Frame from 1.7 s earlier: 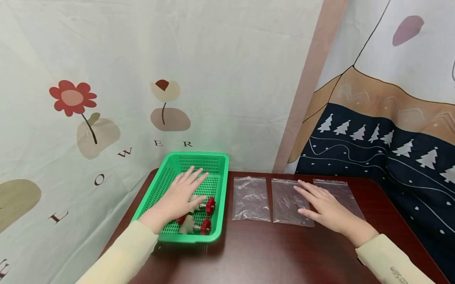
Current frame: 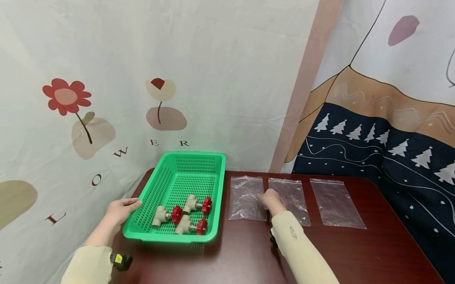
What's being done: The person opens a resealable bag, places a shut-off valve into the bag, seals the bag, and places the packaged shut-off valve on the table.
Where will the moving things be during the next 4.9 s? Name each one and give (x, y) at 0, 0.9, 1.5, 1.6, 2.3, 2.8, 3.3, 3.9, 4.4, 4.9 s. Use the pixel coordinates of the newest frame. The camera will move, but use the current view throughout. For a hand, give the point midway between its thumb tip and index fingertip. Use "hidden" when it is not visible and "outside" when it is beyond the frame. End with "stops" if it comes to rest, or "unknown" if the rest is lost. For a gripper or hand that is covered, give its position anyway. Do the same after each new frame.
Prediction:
clear resealable plastic bag: (247, 198) (248, 198) (247, 201) (247, 201) (248, 205) (254, 205) (260, 201) (267, 202) (271, 204) (269, 206)
right hand: (256, 197) (258, 197) (254, 195) (254, 195) (253, 198) (255, 195) (261, 192) (270, 194) (277, 195) (276, 197)

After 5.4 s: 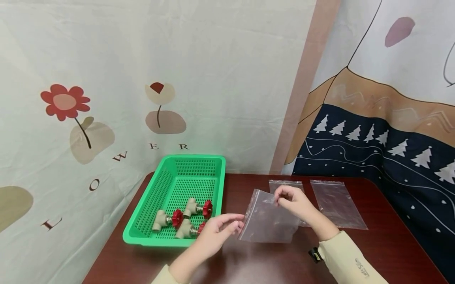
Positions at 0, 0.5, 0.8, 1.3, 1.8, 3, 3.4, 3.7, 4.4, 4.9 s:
clear resealable plastic bag: (272, 218) (267, 224) (260, 225) (257, 224) (256, 225) (257, 229) (257, 230) (254, 225) (253, 222) (258, 223)
left hand: (235, 221) (240, 231) (240, 233) (241, 229) (242, 229) (235, 231) stops
right hand: (270, 200) (259, 203) (252, 200) (241, 213) (240, 215) (238, 220) stops

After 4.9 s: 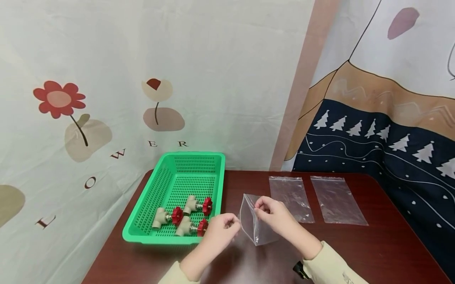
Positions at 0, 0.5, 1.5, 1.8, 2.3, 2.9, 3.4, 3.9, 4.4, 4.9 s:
clear resealable plastic bag: (259, 220) (255, 223) (253, 210) (251, 216) (259, 239) (253, 218) (255, 212) (259, 209) (271, 221) (281, 230)
left hand: (234, 227) (239, 227) (223, 223) (226, 222) (228, 211) (230, 219) (217, 210) (222, 217) (230, 219) (239, 209)
right hand: (249, 212) (244, 215) (258, 208) (255, 224) (246, 215) (261, 195) (270, 191) (276, 186) (279, 191) (273, 205)

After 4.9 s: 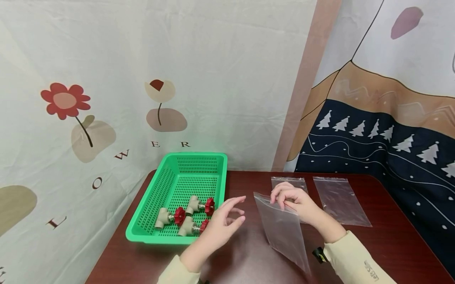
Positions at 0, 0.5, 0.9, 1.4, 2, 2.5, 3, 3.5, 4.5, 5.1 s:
clear resealable plastic bag: (283, 230) (277, 238) (274, 238) (274, 237) (280, 232) (277, 221) (273, 219) (274, 218) (263, 217) (268, 213)
left hand: (241, 209) (251, 216) (247, 221) (248, 226) (245, 223) (245, 226) (248, 226) (249, 229) (244, 220) (246, 217)
right hand: (275, 205) (268, 212) (270, 208) (263, 211) (260, 213) (260, 204) (259, 203) (262, 198) (269, 219) (277, 215)

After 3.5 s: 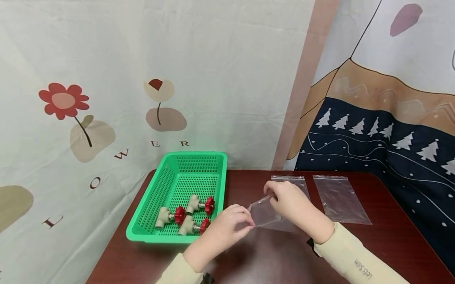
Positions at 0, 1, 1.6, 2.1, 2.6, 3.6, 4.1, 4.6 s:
clear resealable plastic bag: (274, 216) (263, 215) (267, 211) (280, 204) (282, 207) stops
left hand: (249, 228) (244, 219) (246, 215) (216, 208) (176, 196) (167, 214) stops
right hand: (262, 197) (269, 218) (277, 213) (288, 203) (293, 202) (291, 204) stops

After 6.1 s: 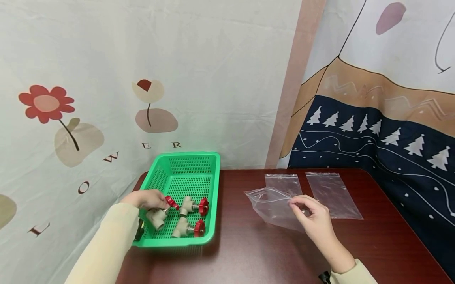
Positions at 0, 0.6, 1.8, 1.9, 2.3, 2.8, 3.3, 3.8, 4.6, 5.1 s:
clear resealable plastic bag: (275, 208) (275, 209) (276, 209) (276, 209) (271, 206) (270, 207) (270, 205) (265, 205) stops
beige shut-off valve with red handwheel: (162, 213) (163, 208) (161, 178) (162, 179) (178, 180) (189, 181) (199, 184) (209, 184) (222, 190) (229, 191)
left hand: (159, 210) (161, 205) (149, 173) (149, 175) (165, 177) (177, 177) (187, 179) (196, 181) (210, 184) (218, 186)
right hand: (284, 205) (284, 205) (284, 205) (284, 205) (280, 205) (279, 206) (278, 205) (274, 208) (269, 211) (268, 211)

